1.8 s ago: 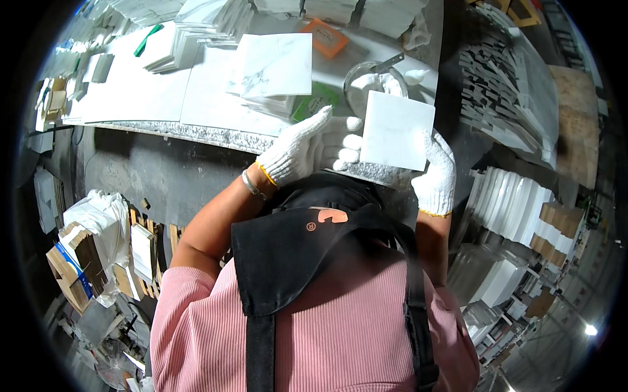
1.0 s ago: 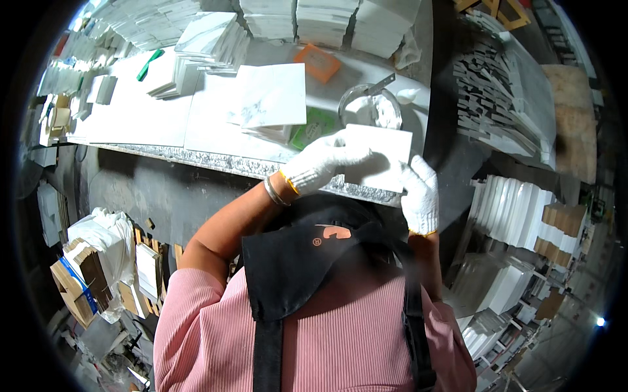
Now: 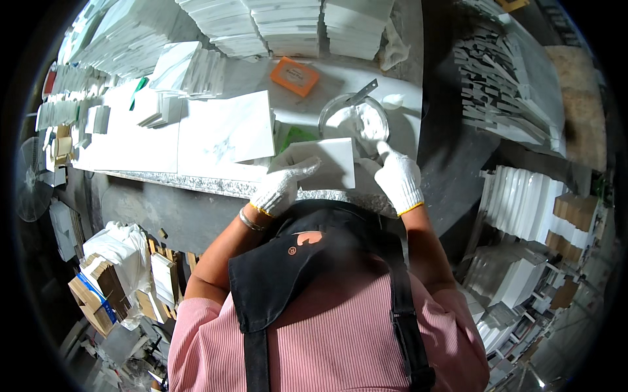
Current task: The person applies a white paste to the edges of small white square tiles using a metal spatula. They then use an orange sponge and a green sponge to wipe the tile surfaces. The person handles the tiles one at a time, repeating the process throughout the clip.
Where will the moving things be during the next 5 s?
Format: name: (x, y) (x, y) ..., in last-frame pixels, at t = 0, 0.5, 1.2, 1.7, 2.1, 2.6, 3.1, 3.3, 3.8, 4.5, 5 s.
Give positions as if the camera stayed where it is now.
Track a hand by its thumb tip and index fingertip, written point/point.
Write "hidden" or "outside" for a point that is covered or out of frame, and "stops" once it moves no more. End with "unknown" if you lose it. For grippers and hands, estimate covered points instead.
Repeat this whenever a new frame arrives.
small white square tile: (323, 164) (324, 157) (328, 154) stops
left hand: (314, 160)/(317, 148) (316, 155)/(322, 142) (321, 150)/(329, 138) stops
right hand: (364, 161)/(375, 148) (384, 137)/(381, 127) (394, 140)/(388, 128) (395, 145)/(394, 132) (397, 141)/(395, 128) (380, 137)/(368, 124) (391, 141)/(387, 129) (390, 143)/(388, 131) (395, 141)/(394, 129) (398, 146)/(393, 136) (388, 111)/(398, 94)

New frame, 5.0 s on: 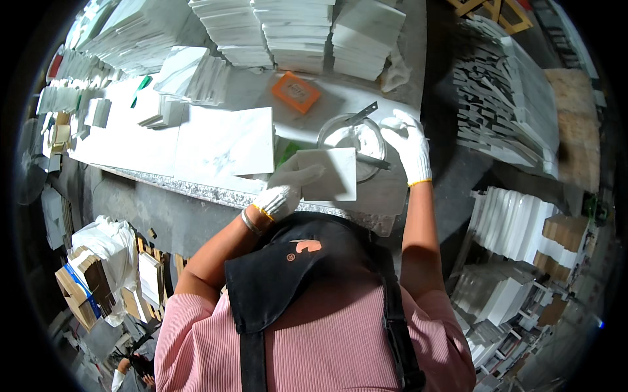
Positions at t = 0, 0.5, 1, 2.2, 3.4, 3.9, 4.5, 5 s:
small white square tile: (327, 174) (326, 173) (327, 173) (329, 174) (337, 160) (339, 153) (321, 171) (320, 173)
flat metal spatula: (372, 161) (372, 161) (372, 161) (372, 161) (372, 161) (374, 156) (376, 151) (362, 147)
small white wad: (392, 122) (389, 154) (379, 162) (377, 160) (401, 121) hidden hidden (389, 117)
left hand: (320, 167)/(324, 156) (319, 166)/(323, 154) (319, 166)/(323, 155) (321, 167)/(324, 155) (333, 165)/(332, 161) (318, 163)/(321, 161) (315, 166)/(316, 156) (314, 173)/(321, 160)
right hand: (385, 131)/(396, 116) (387, 165)/(389, 143) (384, 173)/(385, 156) (384, 172)/(386, 157) (416, 135)/(417, 114) (392, 160)/(389, 145) (396, 157)/(398, 152) (376, 148)/(374, 139)

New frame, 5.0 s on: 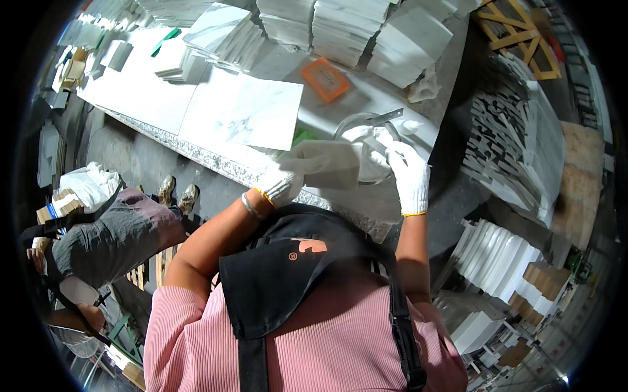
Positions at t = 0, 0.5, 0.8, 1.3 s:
right hand: (391, 153)/(391, 144) (401, 158)/(398, 150) (401, 162)/(401, 151) (401, 164)/(403, 152)

